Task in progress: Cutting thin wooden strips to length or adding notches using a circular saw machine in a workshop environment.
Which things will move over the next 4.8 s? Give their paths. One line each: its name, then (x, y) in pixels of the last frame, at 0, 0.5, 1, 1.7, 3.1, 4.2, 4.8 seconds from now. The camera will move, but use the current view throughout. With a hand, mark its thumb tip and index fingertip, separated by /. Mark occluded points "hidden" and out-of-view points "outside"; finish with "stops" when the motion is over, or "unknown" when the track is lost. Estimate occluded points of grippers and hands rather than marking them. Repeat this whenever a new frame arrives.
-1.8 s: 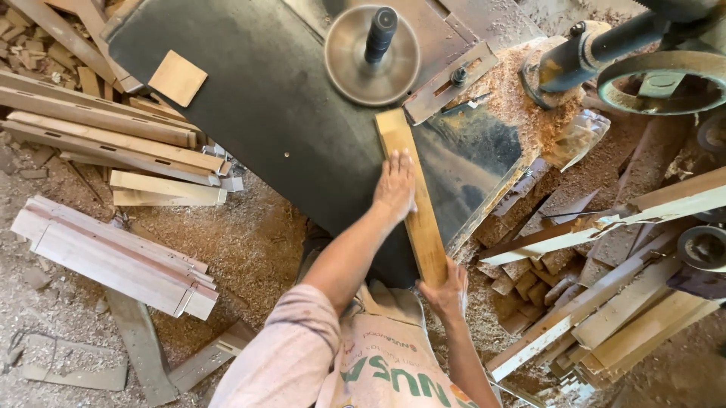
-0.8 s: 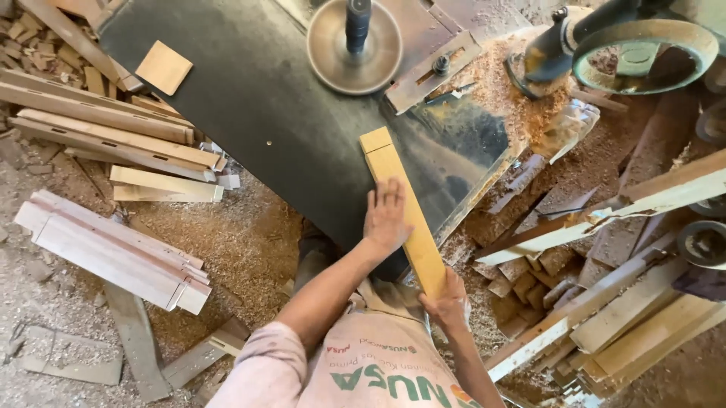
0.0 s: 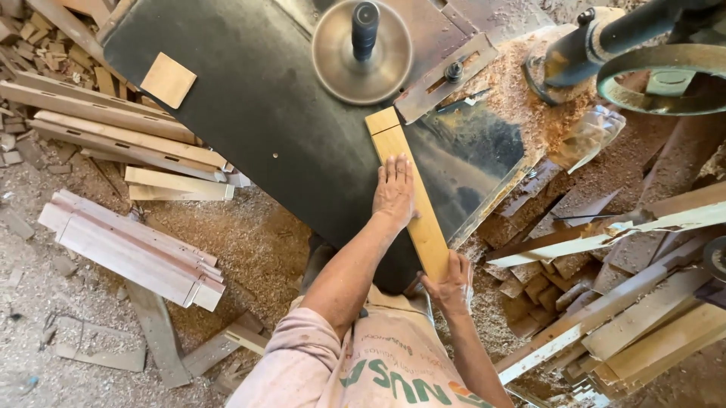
yellow wooden plank with notched ends: (408, 196) (406, 187) (405, 181) (403, 176) stops
left hand: (417, 216)/(408, 164) (416, 207)/(406, 155) (414, 204)/(404, 150) (413, 199)/(403, 145) (413, 194)/(401, 143) (411, 193)/(402, 140) (406, 198)/(402, 145)
right hand: (417, 274)/(447, 248) (416, 266)/(445, 239) (414, 261)/(444, 235) (410, 256)/(443, 231) (413, 257)/(443, 229) (407, 255)/(438, 229) (398, 264)/(430, 240)

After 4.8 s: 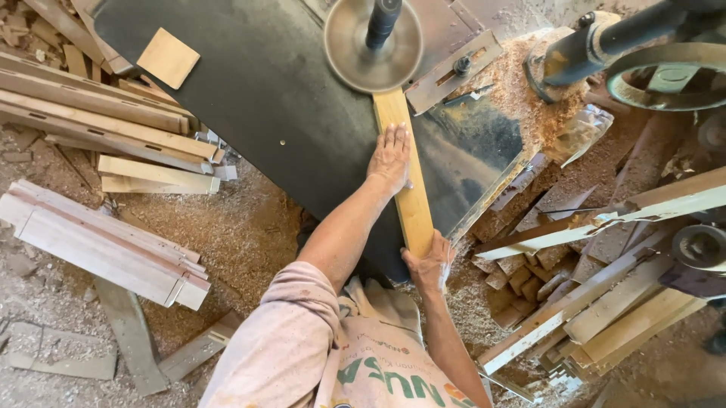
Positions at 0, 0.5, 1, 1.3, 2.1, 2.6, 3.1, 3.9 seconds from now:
yellow wooden plank with notched ends: (404, 165) (301, 327) (406, 267) (474, 229) (418, 220) (418, 196) (416, 192) (413, 181)
left hand: (410, 188)/(408, 135) (336, 339)/(325, 305) unknown
right hand: (401, 254)/(433, 230) (374, 368)/(364, 332) (404, 375)/(376, 326) (438, 322)/(481, 308) (427, 295)/(453, 270) (425, 273)/(454, 245) (427, 268)/(454, 239) (424, 260)/(453, 230)

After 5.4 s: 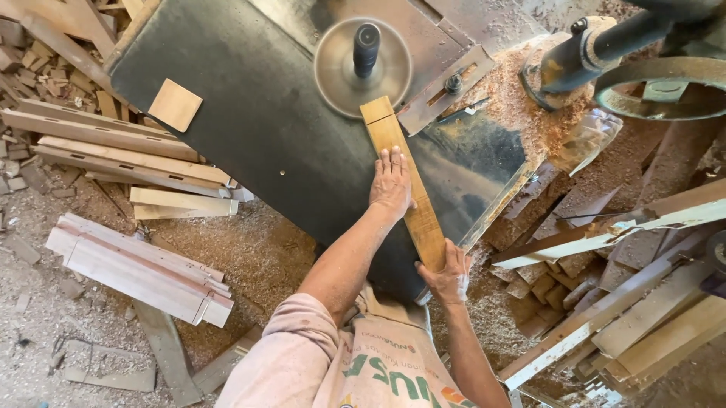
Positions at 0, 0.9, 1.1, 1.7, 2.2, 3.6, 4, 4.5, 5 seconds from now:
yellow wooden plank with notched ends: (405, 185) (401, 187) (402, 186) (400, 185) (403, 184) (408, 213) (415, 262) (432, 273) (416, 221)
left hand: (415, 210)/(402, 158) (407, 210)/(399, 157) (407, 211)/(400, 157) (409, 210)/(399, 157) (410, 208)/(400, 156) (416, 234)/(407, 185) (446, 274)/(395, 233) (442, 266)/(408, 230) (426, 247)/(411, 195)
right hand: (416, 267)/(446, 238) (402, 268)/(433, 243) (401, 269)/(432, 243) (408, 271)/(437, 241) (413, 271)/(440, 239) (418, 296)/(443, 265) (414, 346)/(447, 314) (438, 344)/(449, 316) (429, 303)/(455, 274)

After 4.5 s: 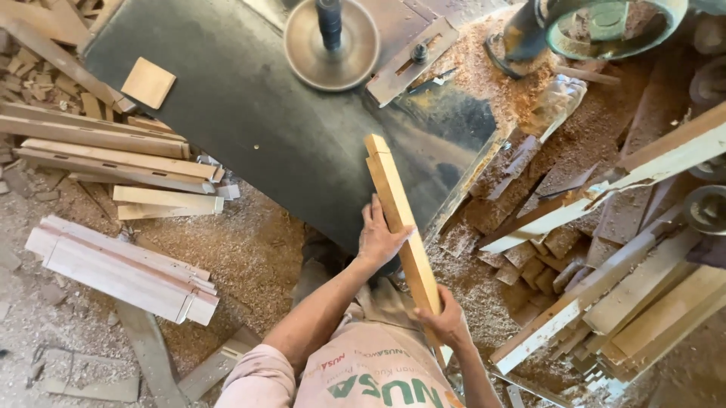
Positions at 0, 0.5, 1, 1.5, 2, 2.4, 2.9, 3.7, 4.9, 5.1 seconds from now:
yellow wooden plank with notched ends: (406, 238) (390, 190) (388, 177) (384, 170) (381, 164) (381, 159) (378, 155) (380, 159) (303, 247) (222, 263)
left hand: (414, 227)/(381, 196) (400, 214)/(383, 163) (397, 199)/(382, 148) (394, 192)/(379, 141) (391, 187)/(376, 135) (389, 182)/(375, 130) (388, 178)/(374, 127) (386, 177)/(373, 124) (239, 208)/(243, 203) (148, 247)/(142, 244)
right hand: (414, 308)/(428, 284) (407, 273)/(431, 242) (402, 257)/(428, 226) (400, 249)/(425, 219) (398, 244)/(425, 216) (395, 238)/(423, 211) (394, 236)/(421, 209) (389, 233)/(418, 209) (380, 303)/(366, 279) (302, 311)/(301, 276)

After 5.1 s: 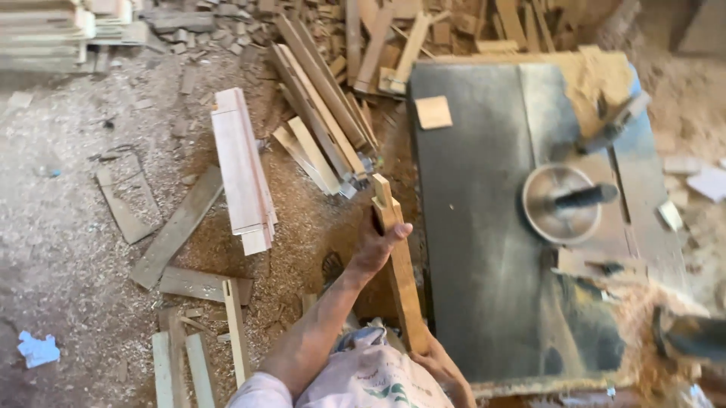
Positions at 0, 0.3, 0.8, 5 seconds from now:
yellow wooden plank with notched ends: (400, 266) (342, 218) (248, 213) hidden
left hand: (410, 225)/(393, 214) (351, 221)/(324, 187) (168, 193)/(148, 179) (274, 226)/(276, 233)
right hand: (405, 350)/(404, 320) (341, 274)/(346, 249) (319, 239)/(320, 206) (316, 114)/(315, 124)

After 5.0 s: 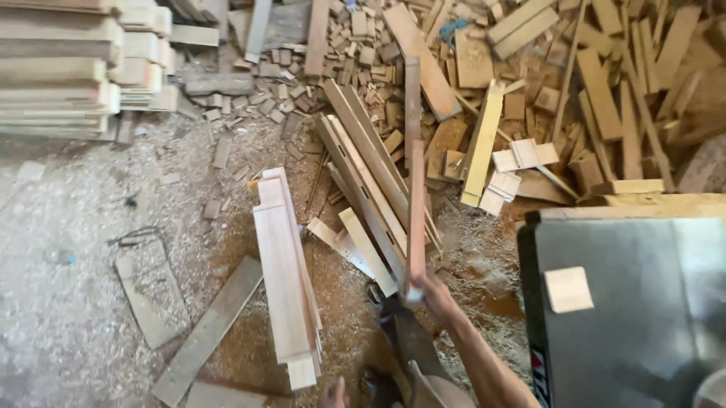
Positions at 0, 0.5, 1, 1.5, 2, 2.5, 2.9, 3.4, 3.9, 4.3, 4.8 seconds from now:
reddish-brown wooden plank: (416, 215) outside outside outside outside outside outside outside outside outside outside
left hand: (342, 370)/(341, 371) outside outside outside outside outside outside outside outside outside outside
right hand: (417, 276)/(408, 274) outside outside outside outside outside outside outside outside outside outside

